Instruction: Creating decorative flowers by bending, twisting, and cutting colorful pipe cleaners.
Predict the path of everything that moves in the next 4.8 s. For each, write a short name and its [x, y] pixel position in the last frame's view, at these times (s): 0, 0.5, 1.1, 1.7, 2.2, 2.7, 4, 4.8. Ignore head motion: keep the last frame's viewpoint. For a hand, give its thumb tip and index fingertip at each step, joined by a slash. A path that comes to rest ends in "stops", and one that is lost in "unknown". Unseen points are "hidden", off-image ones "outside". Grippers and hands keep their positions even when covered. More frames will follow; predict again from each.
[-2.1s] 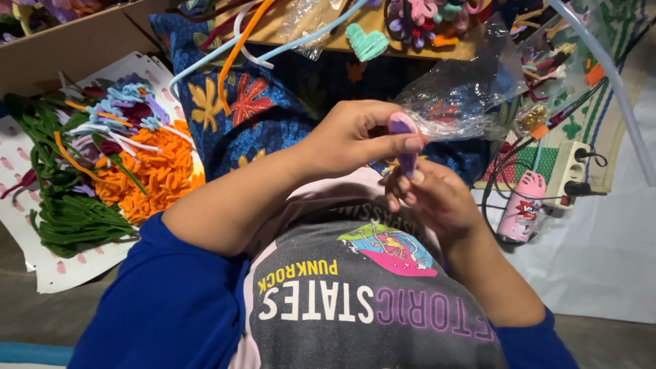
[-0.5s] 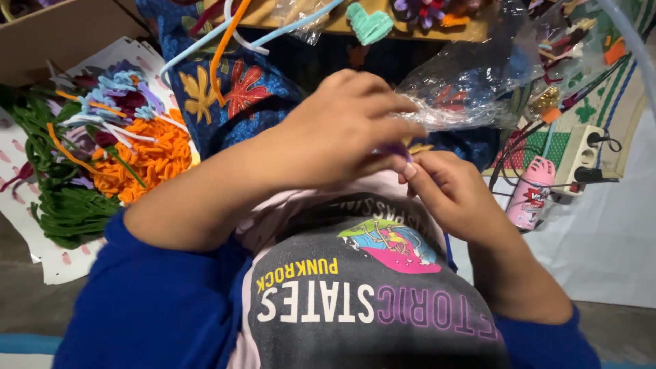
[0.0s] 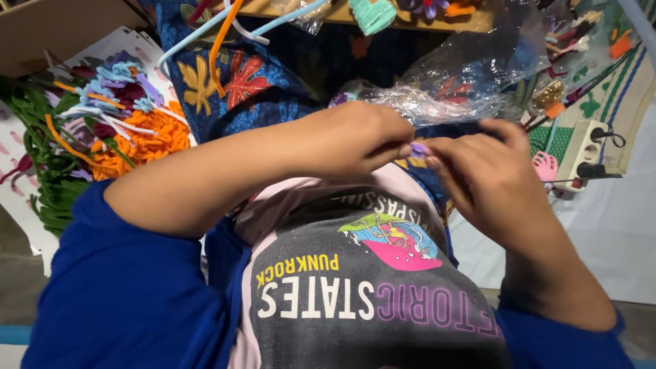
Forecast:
pink and purple pipe cleaner petal: [416, 150] [422, 151] [418, 149] [422, 134] [424, 172] [412, 120] [427, 125] [414, 136]
left hand: [403, 153]/[394, 150] [404, 154]/[407, 151] [403, 148]/[397, 148] [403, 137]/[406, 136] [410, 174]/[411, 169] [400, 128]/[397, 128] [412, 133]/[414, 129] [409, 141]/[401, 137]
right hand: [432, 158]/[428, 141] [450, 164]/[441, 154] [441, 167]/[436, 148] [416, 156]/[421, 133] [435, 160]/[444, 158] [404, 136]/[407, 140] [418, 135]/[418, 141] [411, 139]/[423, 132]

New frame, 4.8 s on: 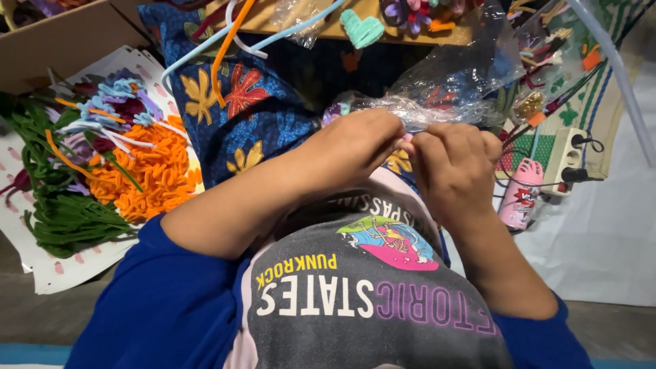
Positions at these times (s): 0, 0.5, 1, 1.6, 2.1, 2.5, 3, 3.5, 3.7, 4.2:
pink and purple pipe cleaner petal: [407, 138] hidden hidden [413, 153] [406, 125] [400, 103] [426, 95] [444, 117] [440, 112] [438, 110]
left hand: [402, 143]/[394, 139] [402, 148]/[401, 145] [405, 144]/[406, 144] [407, 156]/[399, 145] [400, 158]/[392, 146] [410, 128]/[450, 42] [415, 126]/[424, 122] [419, 141]/[411, 151] [420, 136]/[422, 124] [412, 120]/[417, 116]
right hand: [403, 141]/[415, 134] [412, 153]/[408, 163] [412, 146]/[415, 160] [410, 153]/[415, 139] [399, 162]/[402, 153] [418, 149]/[411, 157] [396, 158]/[395, 156] [447, 116]/[460, 104] [445, 109]/[454, 97] [434, 116]/[451, 94]

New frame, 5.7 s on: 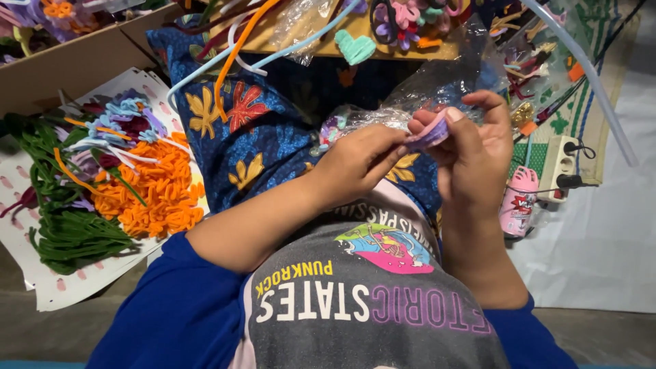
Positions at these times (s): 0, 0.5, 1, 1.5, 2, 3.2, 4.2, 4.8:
pink and purple pipe cleaner petal: [430, 131] [430, 131] [425, 125] [417, 107] [412, 104] [383, 115] [347, 88] [365, 98]
black-handled scissors: [401, 9] [401, 9] [401, 9] [401, 9] [401, 9] [401, 9] outside [426, 136]
left hand: [402, 149]/[412, 138] [403, 152]/[412, 142] [398, 145]/[407, 139] [399, 142]/[400, 136] [390, 137]/[399, 140] [394, 139]/[396, 127] [353, 106]/[362, 88] [374, 127]/[377, 99]
right hand: [459, 111]/[476, 100] [452, 111]/[450, 95] [453, 102]/[436, 115] [408, 130]/[421, 129] [437, 134]/[441, 116] [405, 130]/[401, 132] [406, 15]/outside [405, 198]/[432, 147]

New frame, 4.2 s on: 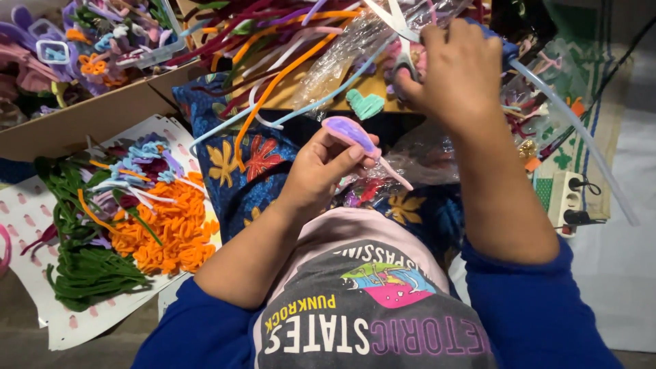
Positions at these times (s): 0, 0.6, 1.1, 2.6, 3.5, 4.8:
pink and purple pipe cleaner petal: [352, 136] [368, 146] [372, 150] [383, 158] [382, 159] [379, 137]
black-handled scissors: [407, 41] [421, 184] [414, 188] [416, 191] [414, 190] [406, 34]
left hand: [357, 153]/[365, 135] [377, 171]/[379, 147] [381, 180]/[383, 158] [391, 183]/[397, 160] [390, 184]/[397, 168] [365, 160]/[372, 138]
right hand: [403, 69]/[433, 33] [410, 235]/[433, 188] [417, 238]/[429, 190] [427, 237]/[434, 188] [423, 239]/[432, 191] [401, 60]/[419, 34]

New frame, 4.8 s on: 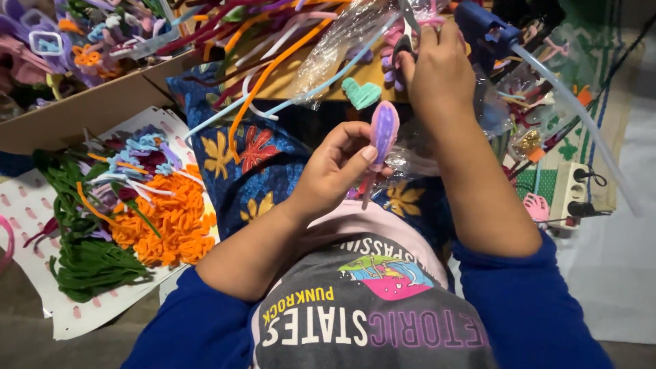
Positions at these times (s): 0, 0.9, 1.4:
pink and purple pipe cleaner petal: [383, 133] [409, 150] [419, 151]
black-handled scissors: [412, 29] [417, 47] [417, 47]
left hand: [370, 157]/[377, 135] [399, 172]/[400, 162] [396, 172]/[397, 165]
right hand: [406, 55]/[425, 29] [413, 158]/[409, 152] [445, 133]/[447, 118]

